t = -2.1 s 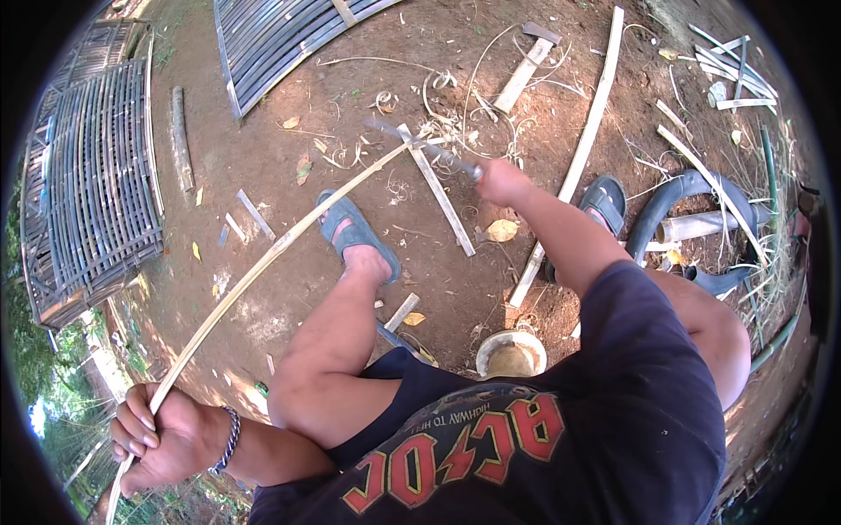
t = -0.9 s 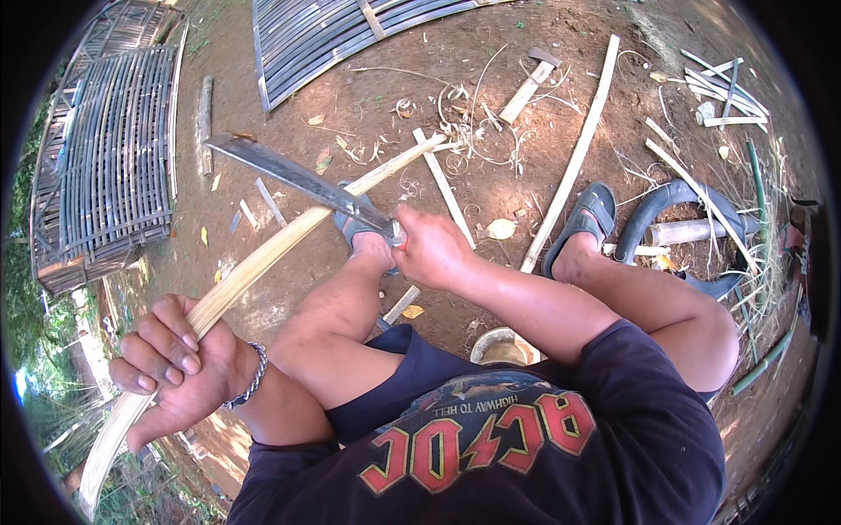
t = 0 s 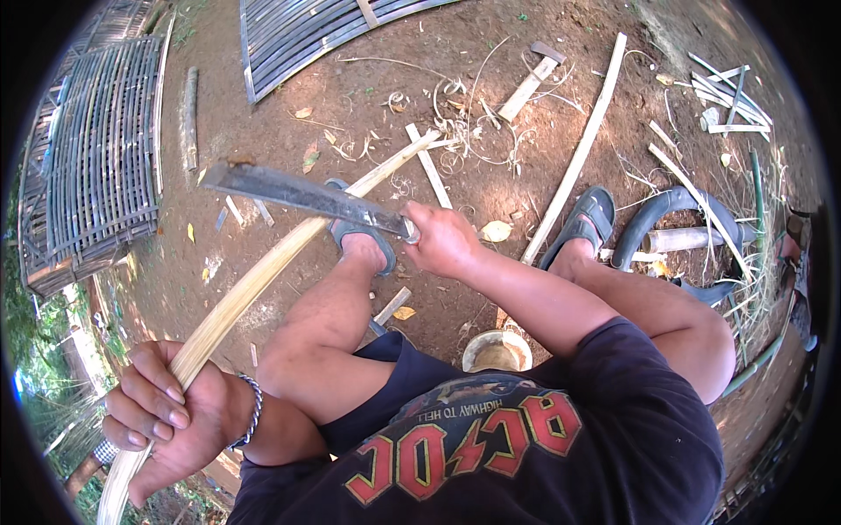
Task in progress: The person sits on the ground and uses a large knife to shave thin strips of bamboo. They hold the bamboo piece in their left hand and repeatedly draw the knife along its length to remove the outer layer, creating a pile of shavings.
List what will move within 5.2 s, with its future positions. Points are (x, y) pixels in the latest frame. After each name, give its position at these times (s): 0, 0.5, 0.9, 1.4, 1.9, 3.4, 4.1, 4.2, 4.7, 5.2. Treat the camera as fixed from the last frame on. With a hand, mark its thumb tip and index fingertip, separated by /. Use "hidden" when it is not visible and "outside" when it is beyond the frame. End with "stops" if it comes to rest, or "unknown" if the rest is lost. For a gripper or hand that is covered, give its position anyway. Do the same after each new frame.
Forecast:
large knife with orange handle: (319, 199) (435, 171) (345, 185) (322, 207) (378, 173) (445, 193) (410, 237) stops
bamboo strip with dark outer skin: (263, 273) (254, 275) (259, 269) (251, 272) (254, 270) (201, 303) (152, 343) (154, 346) (152, 323) (190, 376)
left hand: (141, 509)/(142, 442) (144, 496)/(147, 427) (140, 501)/(140, 432) (141, 492)/(142, 423) (138, 492)/(142, 424) (88, 419)/(76, 377) (125, 208)/(149, 169) (132, 195)/(155, 162) (254, 120)/(271, 108) (270, 107)/(287, 100)
right hand: (407, 242)/(407, 218) (478, 220)/(480, 206) (424, 230)/(427, 214) (415, 244)/(415, 222) (440, 223)/(443, 207) (458, 235)/(475, 196) (465, 254)/(477, 245) (472, 273)/(488, 270) (390, 289)/(395, 286) (375, 368)/(383, 371)

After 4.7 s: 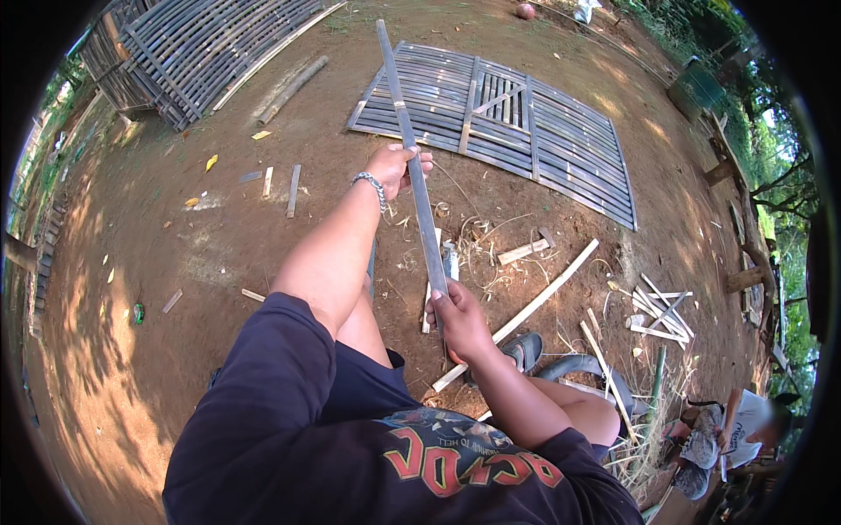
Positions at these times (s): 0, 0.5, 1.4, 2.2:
bamboo strip with dark outer skin: (414, 164) (435, 203) (386, 199) (345, 82)
left hand: (413, 148)/(421, 151) (417, 150)/(425, 156) (430, 186)/(418, 173) (473, 226)/(475, 186)
right hand: (432, 292)/(428, 296) (436, 311)/(422, 326) (399, 286)/(394, 297) (377, 266)/(374, 271)

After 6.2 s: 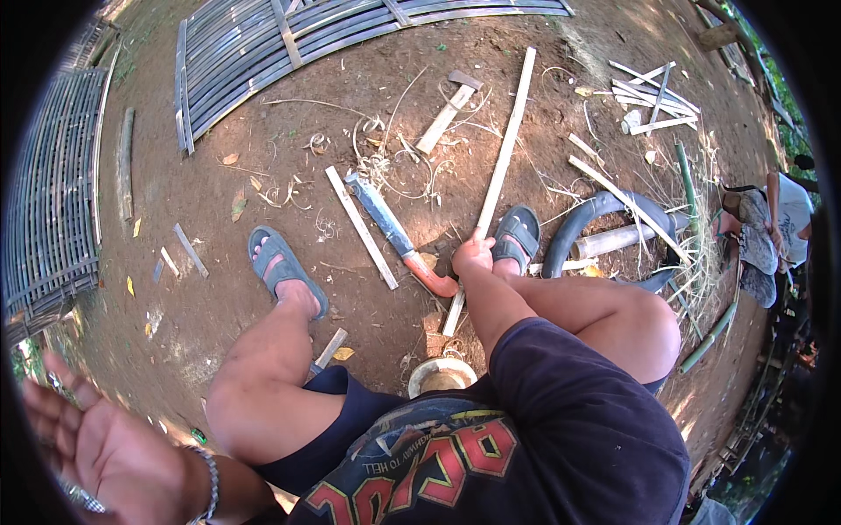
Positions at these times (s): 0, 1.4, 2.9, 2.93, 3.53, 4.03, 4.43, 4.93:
large knife with orange handle: (392, 234) (392, 234) (400, 230) (401, 229) (318, 232) (359, 201) (351, 211) (385, 206)
pale bamboo strip: (497, 184) (167, 227) (129, 284) (129, 285) (152, 354) (171, 331) (180, 318) (176, 330)
right hand: (472, 240)/(483, 238) (325, 286)/(325, 262) (414, 280)/(427, 266) (415, 281)/(427, 266) (376, 288)/(378, 264) (393, 250)/(397, 237) (397, 252)/(399, 236) (409, 248)/(417, 234)

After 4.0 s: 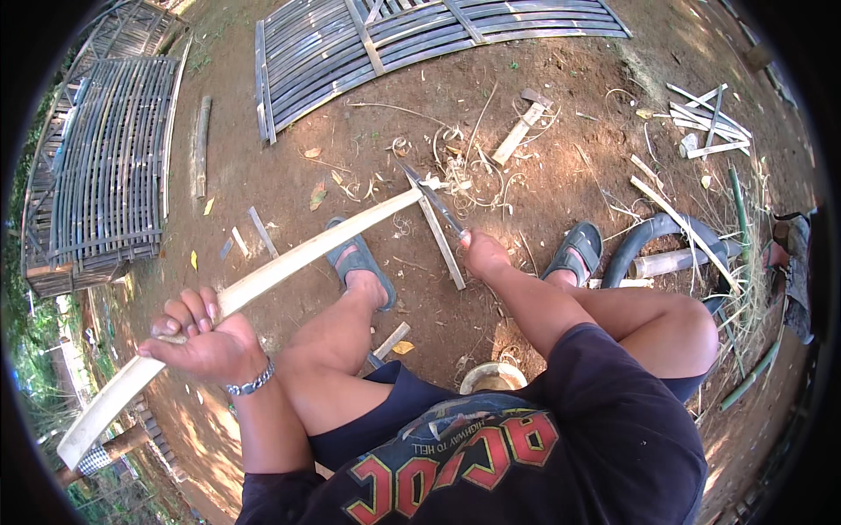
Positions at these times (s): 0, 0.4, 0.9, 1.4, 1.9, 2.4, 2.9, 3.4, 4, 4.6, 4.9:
large knife with orange handle: (436, 202) (428, 210) (459, 211) (402, 200) (336, 234) (273, 277) (395, 248) (320, 267) (312, 270) (383, 223) (345, 245)
pale bamboo strip: (256, 282) (266, 272) (261, 282) (219, 312) (218, 354) (252, 360) (253, 358) (248, 345) (260, 354) (249, 331) (248, 323)
left hand: (135, 351)/(175, 330) (133, 347)/(171, 325) (139, 359)/(179, 335) (147, 415)/(153, 329) (153, 434)/(178, 367) (177, 461)/(211, 403) (174, 458)/(208, 395) (164, 452)/(197, 394) (179, 471)/(212, 411) (157, 457)/(193, 394) (146, 445)/(180, 386)
right hand: (463, 251)/(469, 240) (468, 254)/(470, 239) (478, 252)/(486, 240) (437, 269)/(444, 254) (411, 308)/(414, 278) (385, 337)/(379, 303) (457, 313)/(460, 289) (411, 331)/(411, 301) (416, 323)/(416, 295) (450, 283)/(452, 264) (435, 301)/(436, 278)

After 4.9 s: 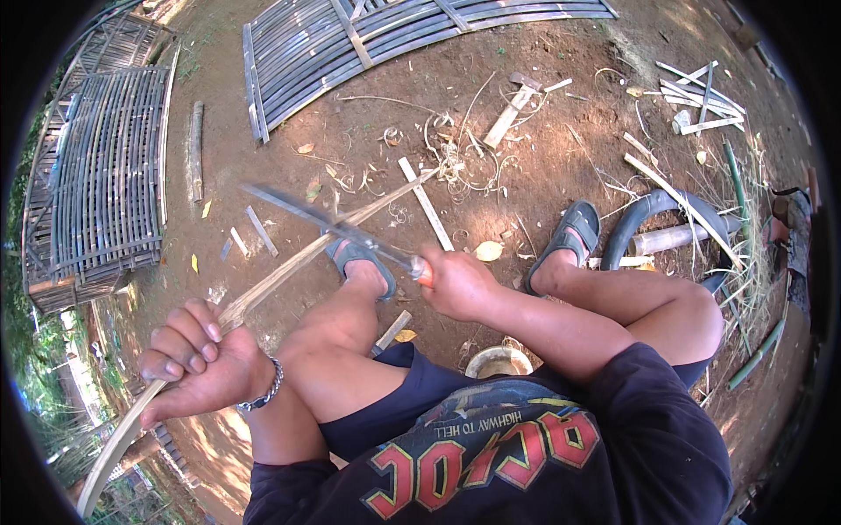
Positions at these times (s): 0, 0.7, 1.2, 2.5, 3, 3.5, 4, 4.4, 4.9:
large knife with orange handle: (342, 230) (394, 198) (451, 198) (338, 212) (286, 263) (419, 203) (416, 197) (428, 194) (409, 197)
pale bamboo strip: (243, 304) (247, 271) (241, 273) (226, 316) (244, 326) (236, 308) (239, 294) (244, 289) (249, 289)
left hand: (143, 431)/(177, 370) (118, 397)/(153, 348) (114, 390)/(151, 344) (151, 430)/(170, 356) (158, 439)/(191, 376) (140, 422)/(172, 359) (134, 410)/(165, 357) (128, 407)/(160, 357) (126, 408)/(157, 359)
right hand: (434, 283)/(434, 260) (454, 243)/(455, 228) (476, 231)/(480, 219) (412, 279)/(412, 251) (391, 304)/(387, 277) (459, 256)/(464, 239) (456, 254)/(458, 236) (458, 244)/(463, 231) (461, 238)/(462, 224)

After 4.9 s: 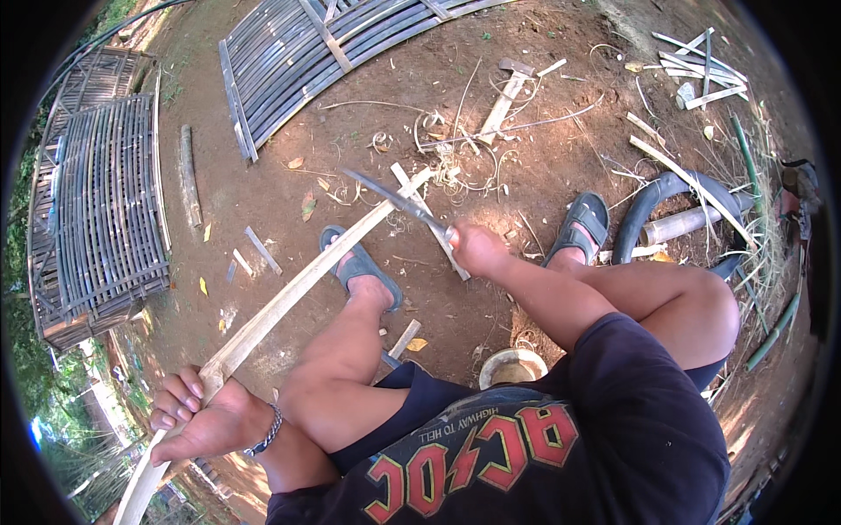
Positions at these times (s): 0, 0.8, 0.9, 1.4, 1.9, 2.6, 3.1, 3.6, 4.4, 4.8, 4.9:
large knife with orange handle: (405, 206) (449, 192) (436, 203) (340, 237) (261, 325) (408, 232) (350, 247) (338, 254) (356, 239) (388, 214) (434, 185)
pale bamboo strip: (243, 341) (237, 344) (240, 346) (230, 356) (241, 385) (239, 377) (244, 376) (240, 372) (249, 351) stops
left hand: (150, 467)/(169, 420) (151, 461)/(173, 417) (153, 462)/(173, 416) (169, 472)/(172, 416) (192, 492)/(202, 437) (189, 491)/(199, 432) (190, 502)/(201, 440) (186, 499)/(195, 435) (175, 491)/(190, 434) (171, 488)/(187, 431) (167, 483)/(184, 427)
right hand: (463, 245)/(462, 229) (483, 240)/(486, 229) (479, 245)/(482, 234) (420, 284)/(419, 263) (378, 360)/(372, 335) (463, 291)/(464, 269) (435, 297)/(432, 275) (430, 293)/(428, 268) (443, 254)/(444, 240) (460, 239)/(458, 223) (472, 227)/(471, 213)

